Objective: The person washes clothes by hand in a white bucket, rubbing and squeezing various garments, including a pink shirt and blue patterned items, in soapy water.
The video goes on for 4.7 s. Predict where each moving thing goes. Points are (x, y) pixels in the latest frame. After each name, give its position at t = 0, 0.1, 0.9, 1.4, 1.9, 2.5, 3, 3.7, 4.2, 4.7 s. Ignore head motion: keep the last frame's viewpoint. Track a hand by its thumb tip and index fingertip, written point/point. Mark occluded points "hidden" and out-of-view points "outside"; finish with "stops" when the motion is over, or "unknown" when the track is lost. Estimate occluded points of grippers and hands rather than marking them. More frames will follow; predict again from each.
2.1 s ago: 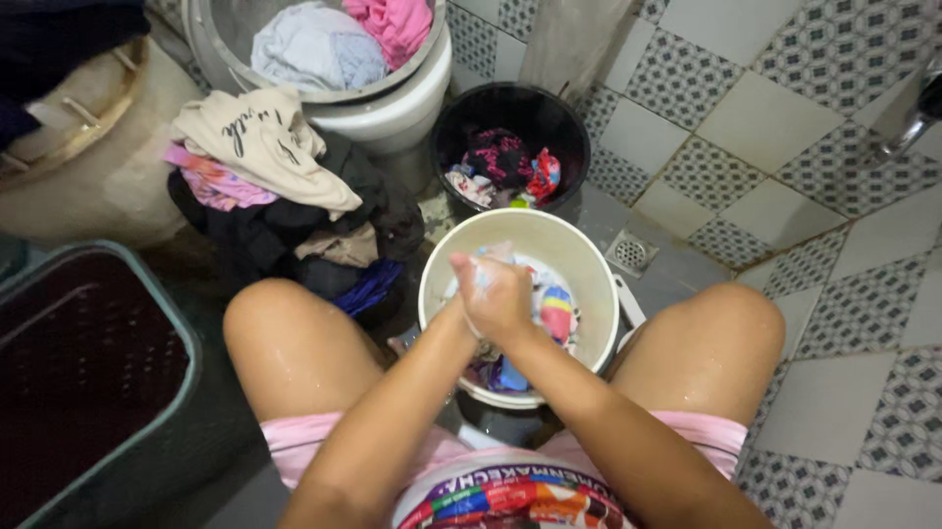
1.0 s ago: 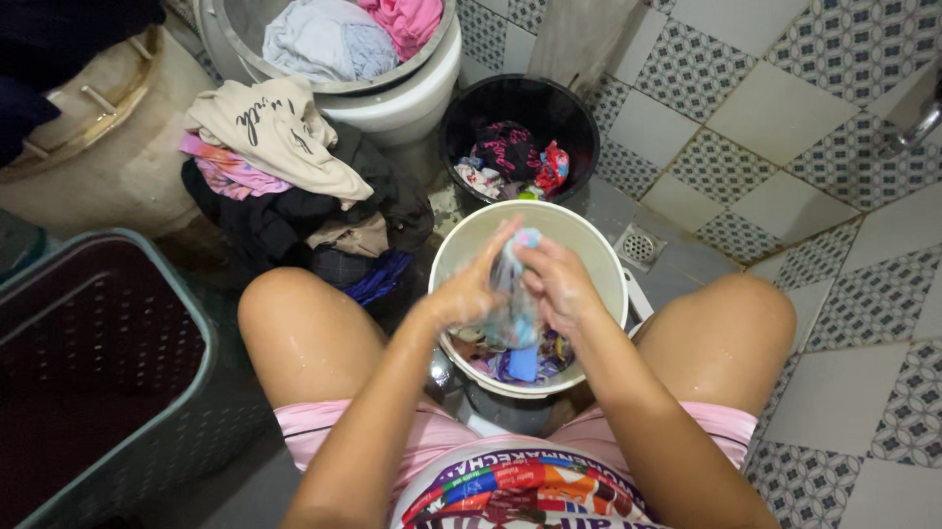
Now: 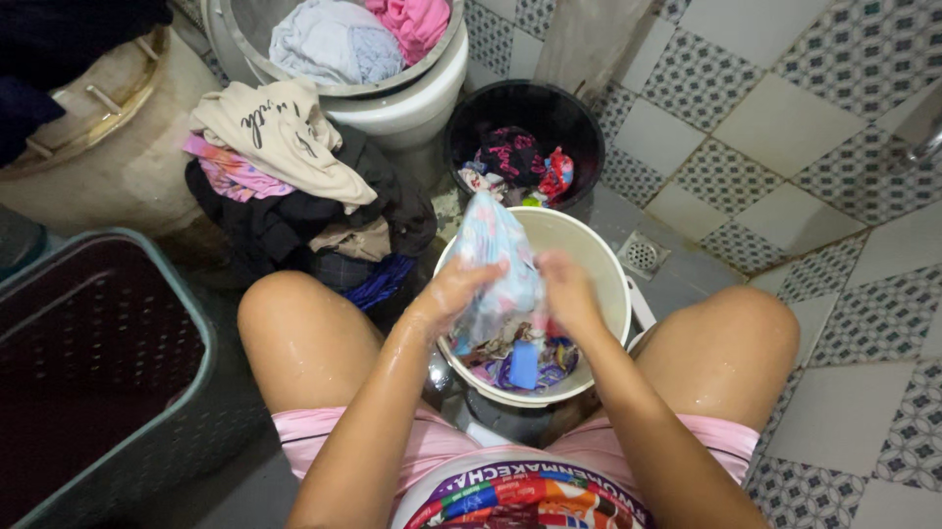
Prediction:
light blue garment with pink pattern: (496, 269) (495, 256) (512, 247) (508, 282) (489, 265) (507, 275) (492, 240) (521, 270) (521, 281) (507, 259)
left hand: (504, 268)/(511, 245) (503, 270)/(503, 238) (485, 224)/(499, 214) (504, 248)/(523, 249) (466, 233)/(479, 239) (485, 264)/(494, 272) (479, 196)/(498, 198) (524, 212)/(527, 232) (513, 232)/(528, 242) (528, 261)/(536, 262)
right hand: (545, 257)/(536, 260) (552, 251)/(543, 255) (541, 287)/(538, 226) (493, 231)/(503, 229) (531, 259)/(536, 271) (521, 221)/(523, 245) (504, 228)/(496, 226) (541, 217)/(533, 237) (511, 203)/(507, 225) (508, 219)/(501, 206)

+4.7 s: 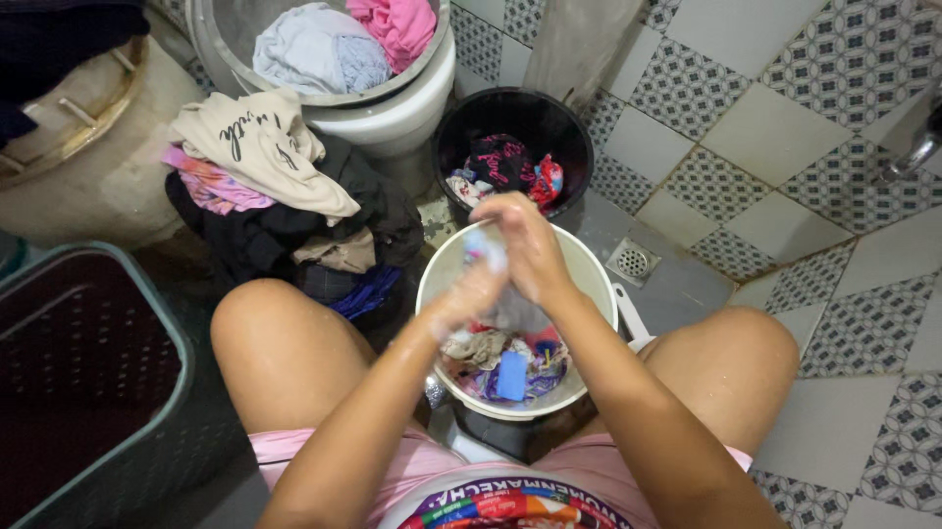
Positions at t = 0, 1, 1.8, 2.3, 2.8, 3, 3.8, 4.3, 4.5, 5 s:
light blue garment with pink pattern: (496, 272) (512, 259) (518, 274) (514, 247) (502, 281) (508, 290) (478, 251) (522, 278) (515, 279) (487, 227)
left hand: (519, 274)/(527, 274) (468, 207)/(528, 222) (480, 228)/(522, 238) (461, 203)/(509, 214) (461, 221)/(495, 223) (505, 246)/(526, 249) (410, 189)/(472, 196) (505, 237)/(527, 244) (497, 217)/(529, 229) (431, 190)/(477, 190)
right hand: (494, 234)/(488, 221) (548, 221)/(546, 242) (506, 231)/(509, 224) (583, 193)/(571, 233) (515, 261)/(519, 255) (481, 258)/(497, 262) (512, 251)/(511, 253) (524, 224)/(533, 233) (546, 222)/(544, 241) (526, 248)/(520, 238)

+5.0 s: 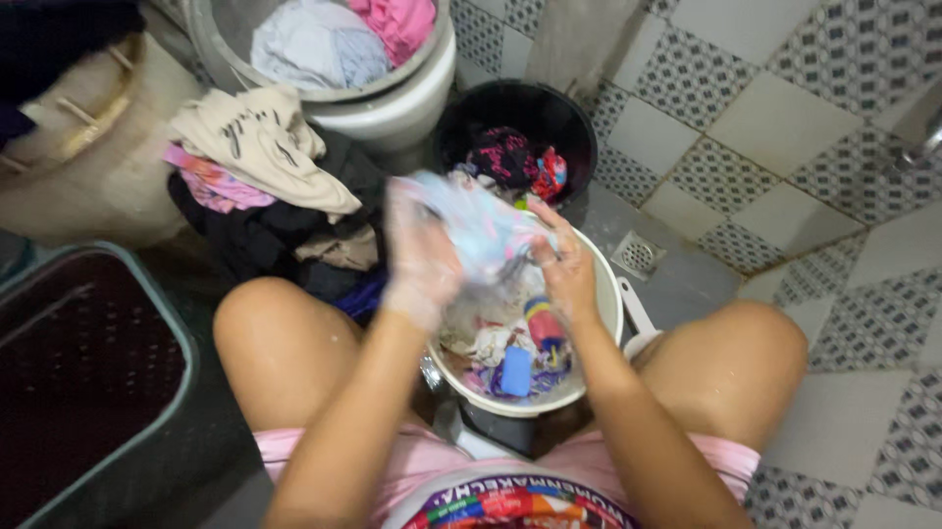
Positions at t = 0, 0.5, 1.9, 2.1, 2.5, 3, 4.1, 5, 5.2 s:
light blue garment with pink pattern: (478, 228) (505, 284) (512, 271) (493, 235) (462, 259) (521, 292) (504, 281) (539, 284) (516, 290)
left hand: (419, 192)/(467, 190) (494, 237)/(509, 242) (498, 223)/(509, 228) (445, 176)/(476, 182) (492, 228)/(504, 236) (502, 232)/(518, 245) (488, 226)/(522, 235) (491, 241)/(507, 243) (506, 240)/(521, 245)
right hand: (519, 248)/(513, 238) (487, 274)/(486, 263) (555, 216)/(555, 237) (519, 249)/(513, 240) (468, 247)/(473, 244) (542, 222)/(546, 243) (511, 242)/(516, 257) (496, 241)/(487, 233) (493, 255)/(488, 249)

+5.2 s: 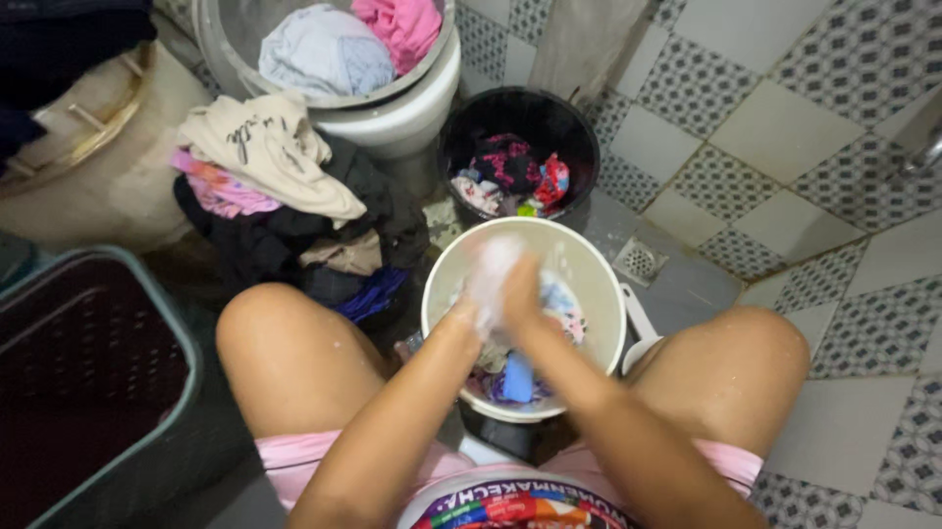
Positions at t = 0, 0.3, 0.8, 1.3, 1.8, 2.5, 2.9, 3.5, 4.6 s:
light blue garment with pink pattern: (518, 291) (507, 255) (497, 238) (508, 286) (497, 330) (497, 221) (511, 273) (529, 229) (528, 267)
left hand: (509, 241)/(524, 246) (474, 211)/(492, 219) (462, 219)/(437, 198) (494, 317)/(494, 263) (482, 348)/(486, 316) (482, 181)/(502, 186) (505, 242)/(522, 247) (475, 199)/(535, 202) (492, 228)/(542, 241)
right hand: (496, 256)/(491, 250) (549, 230)/(560, 242) (563, 265)/(579, 243) (539, 271)/(529, 250) (518, 312)/(513, 302) (522, 220)/(522, 213) (516, 235)/(520, 230) (585, 230)/(549, 236) (567, 221)/(563, 243)

